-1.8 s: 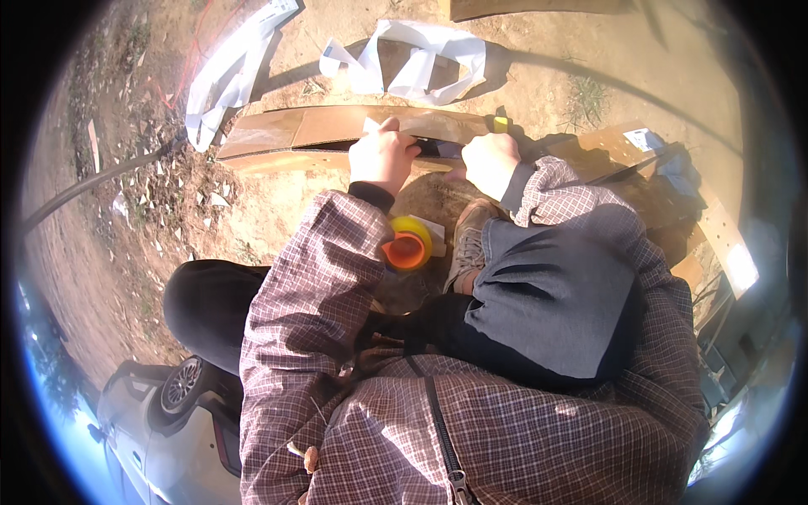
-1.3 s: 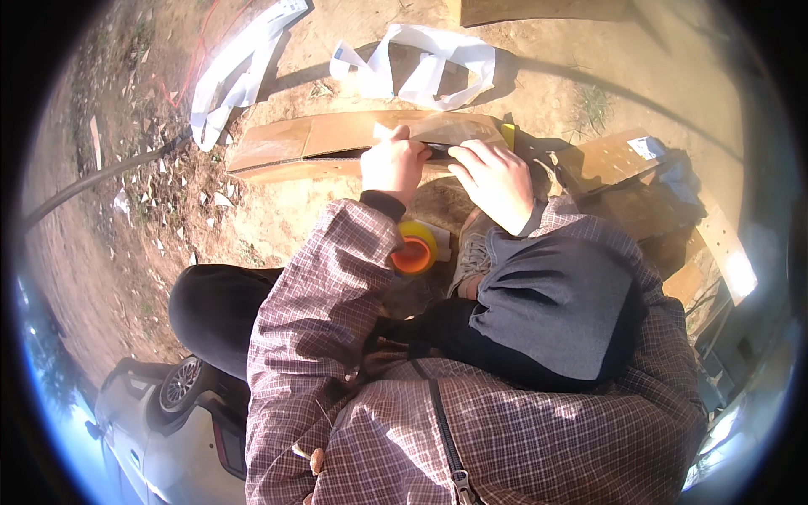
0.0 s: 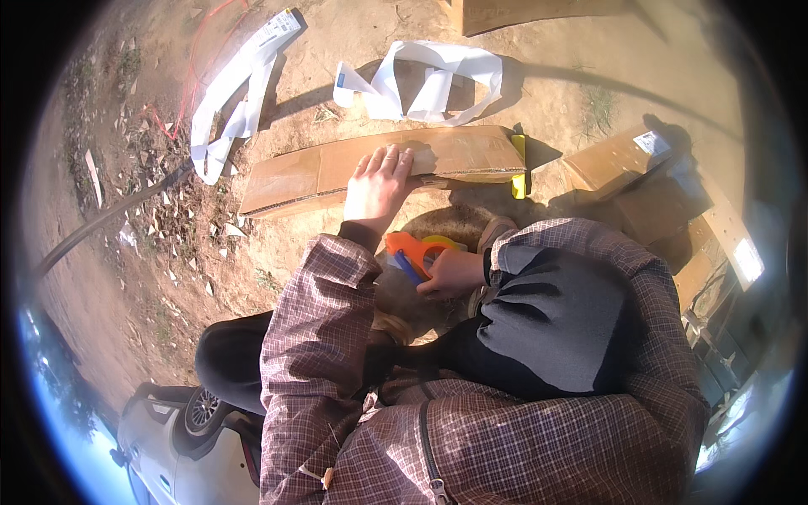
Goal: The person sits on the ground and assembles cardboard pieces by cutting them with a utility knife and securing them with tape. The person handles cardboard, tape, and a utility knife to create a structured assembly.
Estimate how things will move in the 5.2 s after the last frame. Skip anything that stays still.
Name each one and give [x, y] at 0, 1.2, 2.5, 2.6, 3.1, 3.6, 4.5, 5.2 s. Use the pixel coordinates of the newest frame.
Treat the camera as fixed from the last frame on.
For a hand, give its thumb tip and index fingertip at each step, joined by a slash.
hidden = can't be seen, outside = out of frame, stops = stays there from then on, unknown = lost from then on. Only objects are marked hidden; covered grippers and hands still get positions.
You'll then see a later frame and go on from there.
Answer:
long cardboard box: [383, 164] [408, 177] [394, 192] [393, 190] [387, 188] [413, 184] [401, 185] [435, 180]
orange and blue tape dispenser: [419, 255] [491, 236] [417, 225] [412, 224] [374, 169] [416, 313] [444, 276] [427, 259]
left hand: [414, 182]/[408, 151] [455, 191]/[439, 156] [396, 222]/[369, 188] [400, 223]/[370, 187] [407, 226]/[374, 192] [406, 229]/[375, 196] [419, 227]/[437, 239] [398, 179]/[420, 152]
right hand: [434, 295]/[431, 288] [488, 263]/[502, 226] [359, 136]/[370, 110] [385, 178]/[394, 151] [375, 165]/[389, 127] [432, 283]/[445, 262] [475, 283]/[481, 235] [428, 287]/[432, 250]

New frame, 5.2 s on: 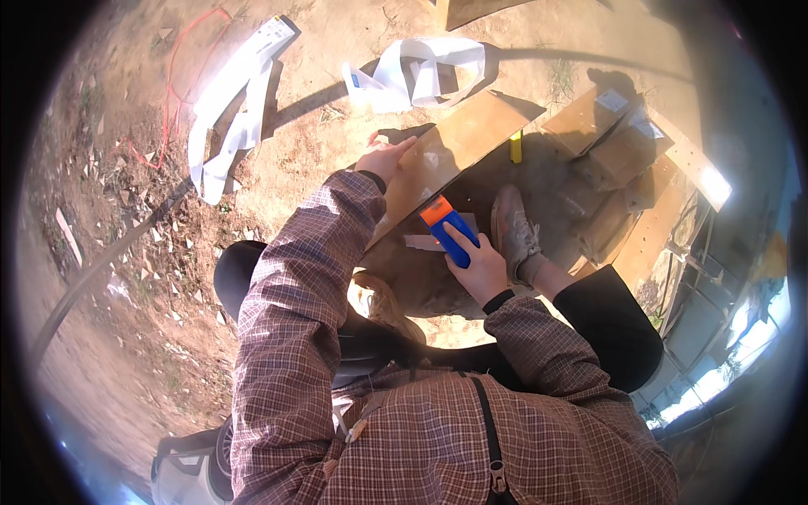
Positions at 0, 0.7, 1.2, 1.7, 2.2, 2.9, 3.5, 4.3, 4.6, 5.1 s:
long cardboard box: [429, 164] [423, 166] [424, 163] [425, 131] [413, 140] [407, 175] [420, 163] [461, 149] [438, 162] [438, 162]
orange and blue tape dispenser: [451, 231] [445, 227] [434, 223] [388, 161] [423, 211] [459, 115] [500, 191] [465, 211] [454, 242] [456, 243]
strip of printed shipping labels: [234, 101] [234, 101] [234, 101] [234, 101] [234, 101] [234, 101] [234, 101] [234, 101] [234, 101] [276, 100]
left hand: [396, 169]/[412, 140] [412, 218]/[403, 181] [395, 218]/[395, 166] [374, 189]/[364, 129] [375, 191]/[358, 133] [468, 165]/[437, 137] [492, 157]/[469, 124] [485, 134]/[461, 120] [301, 65]/[293, 52] [339, 96]/[326, 87]
right hand: [452, 257]/[450, 223] [447, 254]/[441, 219] [435, 250]/[430, 212] [390, 183]/[385, 153] [419, 236]/[411, 203] [450, 105]/[456, 91] [496, 195]/[494, 166] [456, 240]/[445, 213] [468, 260]/[459, 251] [463, 92]/[443, 80]

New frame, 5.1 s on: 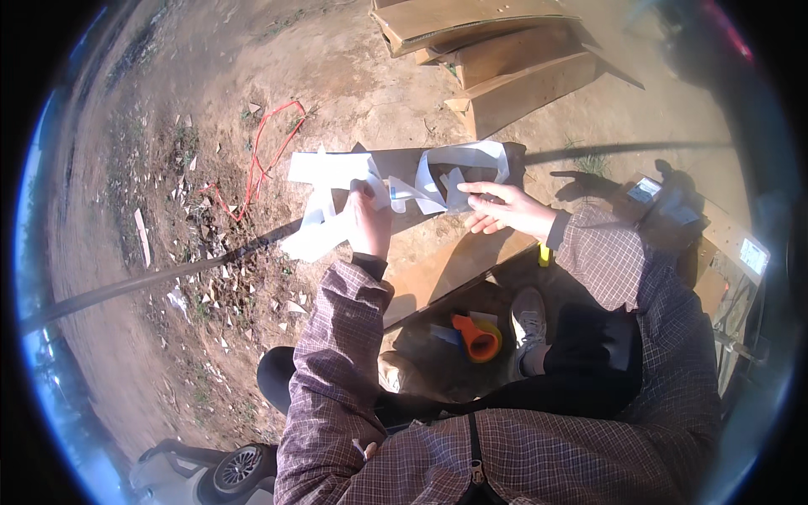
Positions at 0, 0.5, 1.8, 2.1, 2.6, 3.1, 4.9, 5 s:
long cardboard box: [454, 259] [454, 259] [446, 272] [447, 273] [614, 230] [706, 283] stops
yellow utility knife: [544, 254] [544, 254] [544, 254] [544, 254] [544, 254] [544, 254] [555, 227] [558, 225]
strip of printed shipping labels: [331, 196] [399, 198] [347, 223] stops
long cardboard box with holes: [530, 92] [530, 92] [530, 92] [530, 92] [530, 92] [530, 92] [458, 221] [460, 220]
white shipping label: hidden [431, 225] [504, 234] [488, 243] [644, 188] hidden [714, 272] [714, 272]
left hand: [380, 199]/[369, 190] [442, 250]/[432, 239] [357, 327]/[346, 325] [348, 329]/[344, 324] [440, 281]/[446, 300] [587, 259]/[590, 262] [365, 306]/[383, 301] [365, 306]/[382, 300]
right hand: [471, 202]/[462, 190] [418, 203]/[408, 173] [476, 300]/[461, 261] [518, 231]/[520, 216] [662, 176]/[663, 168] [713, 251]/[725, 241] [545, 242]/[543, 214] [548, 239]/[548, 208]

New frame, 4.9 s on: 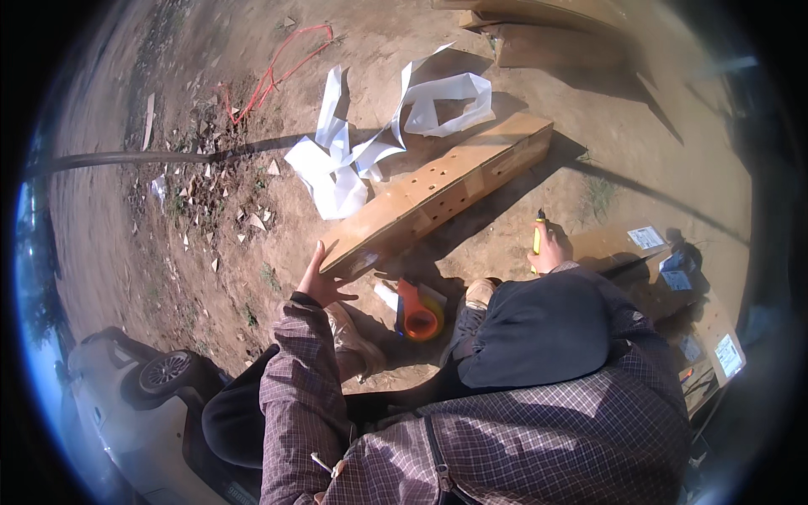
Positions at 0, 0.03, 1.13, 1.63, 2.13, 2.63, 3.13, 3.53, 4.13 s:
yellow utility knife: [539, 235] [544, 234] [523, 155] [422, 228] [449, 225] [550, 235] [502, 246] stops
long cardboard box with holes: [439, 189] [442, 190] [382, 223] [382, 222] [385, 222] [388, 222] [384, 220] stops
left hand: [319, 244]/[341, 246] [319, 243]/[340, 244] [260, 260]/[255, 260] [381, 232]/[383, 221] [384, 233]/[383, 227] [389, 240]/[386, 233] [429, 256]/[429, 224] [432, 264]/[427, 231] [441, 252]/[436, 215]
right hand: [524, 247]/[532, 218] [528, 244]/[539, 214] [514, 166]/[517, 160] [441, 233]/[413, 221] [469, 231]/[441, 213] [551, 245]/[540, 222] [459, 217]/[454, 200] [460, 226]/[448, 200] [457, 209]/[451, 189]

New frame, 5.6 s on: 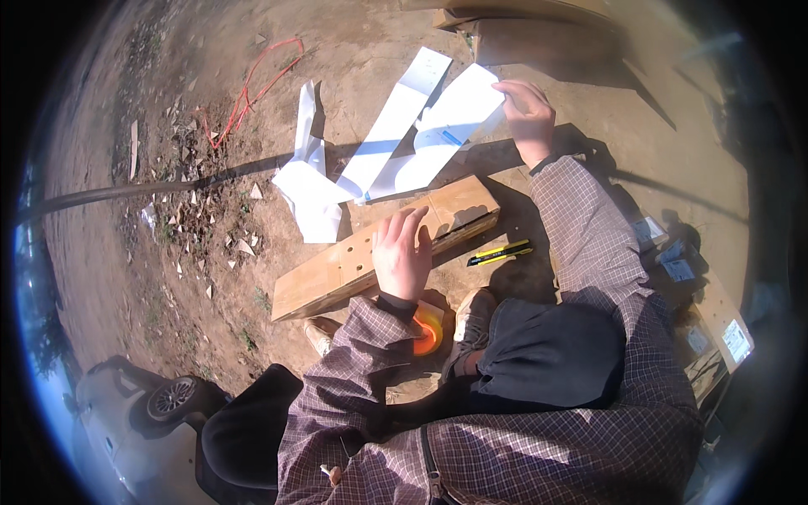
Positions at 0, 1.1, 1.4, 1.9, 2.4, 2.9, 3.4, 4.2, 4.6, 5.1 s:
white paper strip with blue marks: [448, 122] [445, 144] [446, 141] [453, 135] [440, 142] [431, 131] stops
long cardboard box with holes: [379, 252] [379, 252] [379, 252] [379, 252] [379, 252] [403, 239] [382, 248] [373, 241] [369, 247] [366, 249]
small white and blue paper slip: [480, 91] [482, 147] [481, 162] [470, 160] [537, 201] [488, 274] [476, 266] [455, 252] [458, 235] [444, 234]
left hand: [425, 231]/[421, 206] [386, 159]/[388, 131] [456, 152]/[451, 146] [465, 143]/[460, 141] [421, 108]/[415, 69] [426, 214]/[423, 209] [413, 250]/[424, 235] [420, 250]/[430, 238] [418, 244]/[442, 225] [420, 243]/[444, 228]
right hand: [507, 97]/[497, 86] [499, 174]/[492, 163] [506, 180]/[494, 171] [487, 156]/[487, 152] [537, 192]/[541, 168] [465, 248]/[460, 231] [464, 244]/[450, 229] [489, 238]/[471, 238] [500, 231]/[479, 229] [452, 248]/[439, 233]

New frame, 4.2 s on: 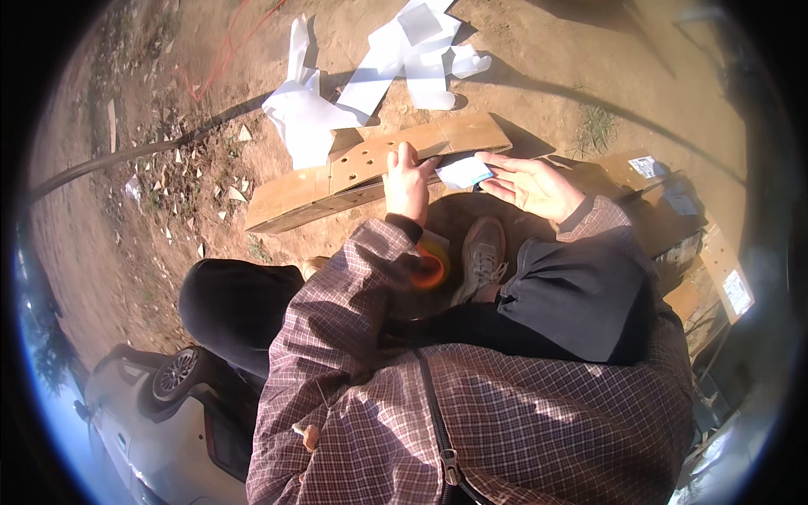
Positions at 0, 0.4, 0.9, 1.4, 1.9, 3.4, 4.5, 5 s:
orange and blue tape dispenser: [427, 264] [427, 264] [427, 264] [427, 264] [427, 264] [456, 205] [475, 265] [423, 154]
long cardboard box with holes: [376, 167] [367, 175] [363, 177] [370, 172] [363, 177] [358, 183] [376, 164] [382, 178]
small white and blue paper slip: [465, 173] [467, 156] [451, 157] hidden hidden hidden hidden hidden
left hand: [426, 175]/[436, 162] [424, 168]/[449, 148] [426, 167]/[451, 151] [429, 170]/[450, 152] [434, 178]/[445, 165] [432, 192]/[417, 162] [420, 195]/[415, 153] [417, 221]/[392, 177]
right hand: [501, 158]/[481, 159] [511, 150]/[489, 150] [460, 171]/[445, 158] [472, 164]/[472, 160] [464, 250]/[436, 253] [439, 184]/[454, 169] [464, 254]/[473, 232] [399, 145]/[409, 129]

